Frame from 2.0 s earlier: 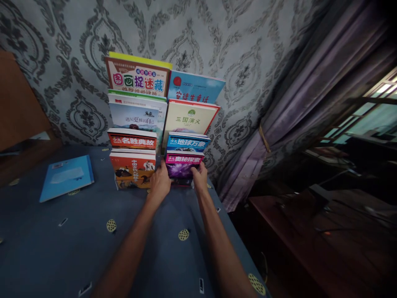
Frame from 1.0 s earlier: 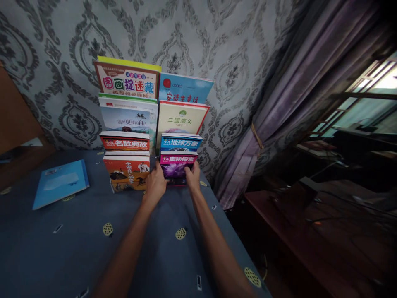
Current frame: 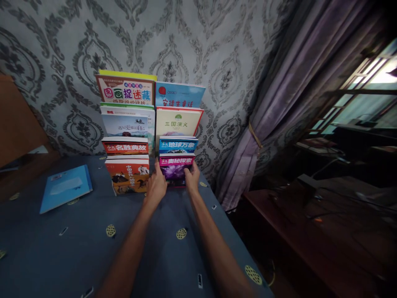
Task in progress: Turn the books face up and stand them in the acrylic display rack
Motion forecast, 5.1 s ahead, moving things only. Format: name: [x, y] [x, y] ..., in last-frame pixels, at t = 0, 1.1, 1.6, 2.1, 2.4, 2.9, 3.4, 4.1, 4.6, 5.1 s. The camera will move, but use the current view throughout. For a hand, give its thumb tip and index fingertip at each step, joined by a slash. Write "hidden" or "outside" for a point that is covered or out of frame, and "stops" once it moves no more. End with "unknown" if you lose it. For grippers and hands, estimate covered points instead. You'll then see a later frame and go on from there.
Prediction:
left hand: [162, 177]/[156, 159] [159, 178]/[157, 171] [156, 177]/[156, 170] [156, 177]/[156, 168] [156, 177]/[156, 169] [156, 176]/[156, 170] [157, 205]/[164, 190] [149, 221]/[156, 221] [125, 208]/[130, 206] [79, 192]/[75, 185]
right hand: [185, 170]/[187, 157] [186, 179]/[187, 173] [185, 179]/[185, 170] [185, 180]/[185, 171] [185, 179]/[184, 171] [182, 181]/[178, 170] [178, 183]/[175, 172] [181, 186]/[176, 178] [182, 187]/[177, 181] [168, 197]/[161, 197]

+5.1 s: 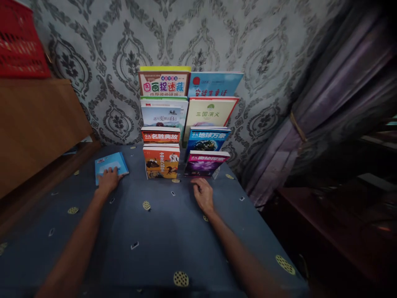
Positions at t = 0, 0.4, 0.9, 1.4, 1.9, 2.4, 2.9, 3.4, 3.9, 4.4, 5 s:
light blue book with girl on cover: [110, 166] [109, 170] [149, 218] [151, 223] [149, 223] [151, 232] [149, 239] [144, 246] [147, 233] [157, 211] [171, 220]
left hand: [121, 173]/[117, 169] [114, 180]/[115, 178] [179, 228]/[178, 227] [139, 199]/[143, 189] [137, 199]/[142, 191] [138, 202]/[141, 195] [154, 251]/[160, 231] [138, 282]/[154, 258] [130, 252]/[143, 239] [139, 189]/[136, 192] [150, 208]/[157, 197]
right hand: [197, 185]/[190, 184] [194, 187]/[186, 185] [191, 189]/[183, 187] [144, 226]/[139, 212] [158, 229]/[162, 207] [160, 282]/[167, 224] [161, 291]/[158, 249] [154, 287]/[155, 259] [158, 234]/[156, 227] [175, 207]/[174, 207] [153, 217]/[150, 202]

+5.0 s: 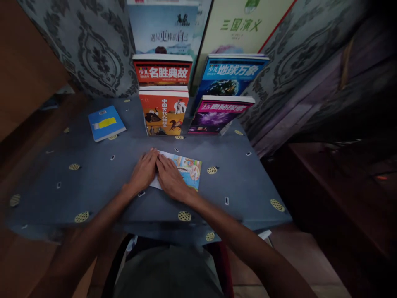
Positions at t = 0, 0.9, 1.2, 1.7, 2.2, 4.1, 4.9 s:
light blue book with girl on cover: [175, 173] [167, 172] [168, 173] [169, 173] [168, 173] [169, 178] [183, 151]
left hand: [153, 163]/[159, 153] [196, 197]/[197, 181] [182, 215]/[189, 197] [145, 189]/[143, 172] [145, 195]/[147, 188] unknown
right hand: [157, 171]/[153, 158] [195, 169]/[189, 158] [186, 172]/[187, 160] [165, 196]/[167, 170] [165, 165]/[166, 152] [177, 174]/[180, 156] [196, 148]/[194, 139]

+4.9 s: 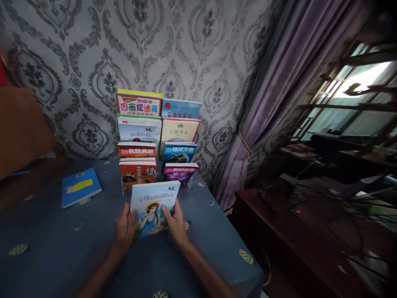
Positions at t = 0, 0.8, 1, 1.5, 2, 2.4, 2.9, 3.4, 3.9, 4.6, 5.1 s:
light blue book with girl on cover: [153, 209] [143, 223] [140, 225] [135, 230] [135, 233] [135, 226] [139, 227] [138, 227] [158, 222] [164, 228] [181, 193]
left hand: [134, 208]/[135, 208] [132, 204]/[127, 215] [135, 207]/[127, 216] [130, 205]/[126, 215] [148, 235]/[142, 217] [144, 235]/[143, 228] [143, 228]/[142, 235] [130, 208]/[128, 209] [147, 198]/[154, 199] [155, 217]/[154, 209] [173, 187]/[168, 187]
right hand: [162, 206]/[162, 197] [165, 203]/[163, 191] [157, 198]/[150, 184] [161, 203]/[158, 203] [161, 201]/[158, 210] [162, 202]/[157, 210] [159, 211]/[151, 212] [156, 216]/[151, 209] [168, 199]/[162, 200] [175, 215]/[170, 213] [191, 184]/[190, 187]

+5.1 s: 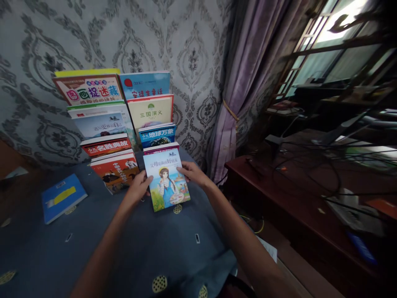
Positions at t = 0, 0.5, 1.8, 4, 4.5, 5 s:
light blue book with girl on cover: [166, 180] [161, 150] [165, 161] stops
left hand: [156, 176]/[153, 177] [150, 155]/[148, 150] [156, 172]/[150, 162] [156, 167]/[143, 151] [156, 167]/[145, 153] [155, 166]/[143, 150]
right hand: [175, 168]/[175, 171] [173, 144]/[171, 144] [172, 160]/[172, 154] [173, 157]/[174, 147] [173, 155]/[177, 141] [173, 152]/[176, 138]

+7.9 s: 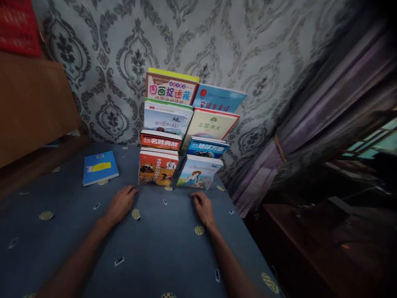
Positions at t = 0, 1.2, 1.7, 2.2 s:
blue book with yellow patch: [100, 167] [98, 165] [122, 222] [129, 230]
left hand: [131, 195]/[138, 192] [102, 176]/[104, 172] [147, 230]/[156, 219] [117, 215]/[121, 203]
right hand: [195, 198]/[189, 197] [194, 198]/[188, 197] [193, 198]/[188, 197] [180, 203]/[174, 198]

